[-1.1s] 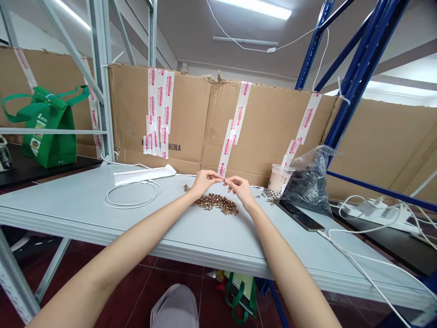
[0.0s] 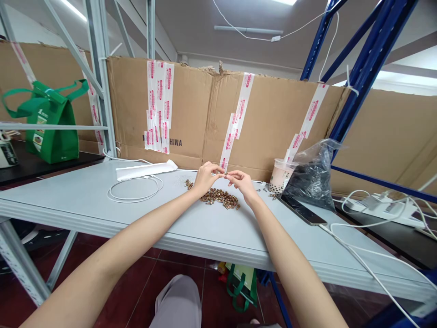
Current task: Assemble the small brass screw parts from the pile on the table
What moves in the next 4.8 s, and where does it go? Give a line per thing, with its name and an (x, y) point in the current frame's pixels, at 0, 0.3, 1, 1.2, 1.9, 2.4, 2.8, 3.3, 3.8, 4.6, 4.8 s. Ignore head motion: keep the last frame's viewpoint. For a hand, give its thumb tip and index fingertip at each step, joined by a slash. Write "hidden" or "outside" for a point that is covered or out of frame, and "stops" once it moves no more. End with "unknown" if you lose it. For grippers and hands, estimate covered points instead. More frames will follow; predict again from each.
right hand: (227, 175)/(228, 176) (228, 173)/(227, 178) (230, 172)/(229, 181) (229, 172)/(230, 181) (230, 171)/(231, 182) (229, 172)/(231, 183) (227, 172)/(229, 181) (231, 170)/(232, 184) stops

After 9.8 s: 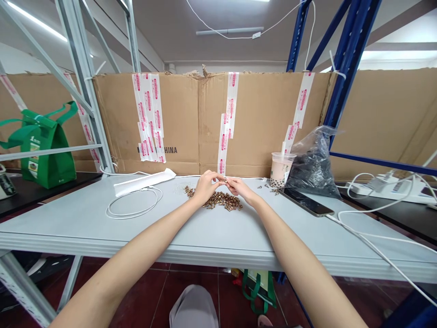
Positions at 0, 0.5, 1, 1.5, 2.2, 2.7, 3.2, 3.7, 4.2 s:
small brass screw: hidden hidden hidden hidden (210, 209) (214, 208) (210, 204) (216, 187) (220, 184)
left hand: (225, 182)/(225, 181) (225, 182)/(225, 181) (221, 183)/(220, 176) (178, 182)/(176, 180) (170, 194)/(168, 188) (171, 196)/(171, 191) (168, 193)/(170, 187) (216, 184)/(217, 186) (220, 184)/(220, 186)
right hand: (225, 177)/(230, 186) (226, 176)/(228, 186) (231, 184)/(234, 188) (241, 187)/(239, 184) (212, 210)/(211, 209) (215, 209)/(215, 208) (211, 204)/(213, 204) (216, 189)/(219, 189) (220, 182)/(223, 185)

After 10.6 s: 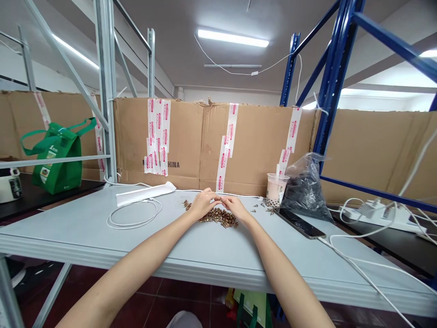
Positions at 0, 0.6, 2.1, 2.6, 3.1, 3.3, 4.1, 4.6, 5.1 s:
small brass screw: hidden hidden hidden hidden hidden hidden (208, 224) (207, 226) (210, 207)
left hand: (222, 203)/(222, 202) (221, 203)/(221, 202) (221, 205)/(220, 202) (184, 194)/(183, 190) (165, 210)/(167, 199) (162, 207)/(165, 200) (166, 208)/(168, 199) (166, 212)/(167, 205) (207, 195)/(205, 197)

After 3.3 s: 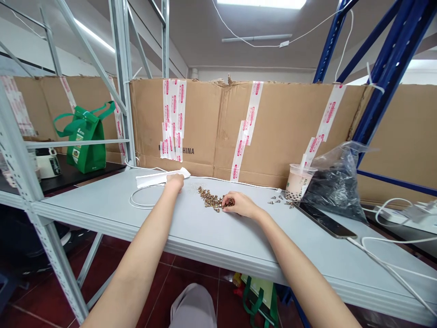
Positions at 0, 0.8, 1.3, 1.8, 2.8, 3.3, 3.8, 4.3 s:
small brass screw: hidden (223, 211) (222, 213) (225, 195) (230, 193) (230, 194) (231, 191) (232, 188)
left hand: (177, 192)/(181, 185) (181, 192)/(183, 184) (181, 196)/(183, 190) (223, 183)/(221, 184) (231, 193)/(230, 194) (230, 191)/(230, 193) (232, 190)/(231, 192) (233, 187)/(234, 189)
right hand: (224, 210)/(223, 207) (225, 211)/(225, 211) (223, 213)/(222, 211) (229, 195)/(226, 194) (232, 195)/(231, 194) (233, 195)/(232, 194) (233, 194)/(232, 193) (233, 190)/(233, 191)

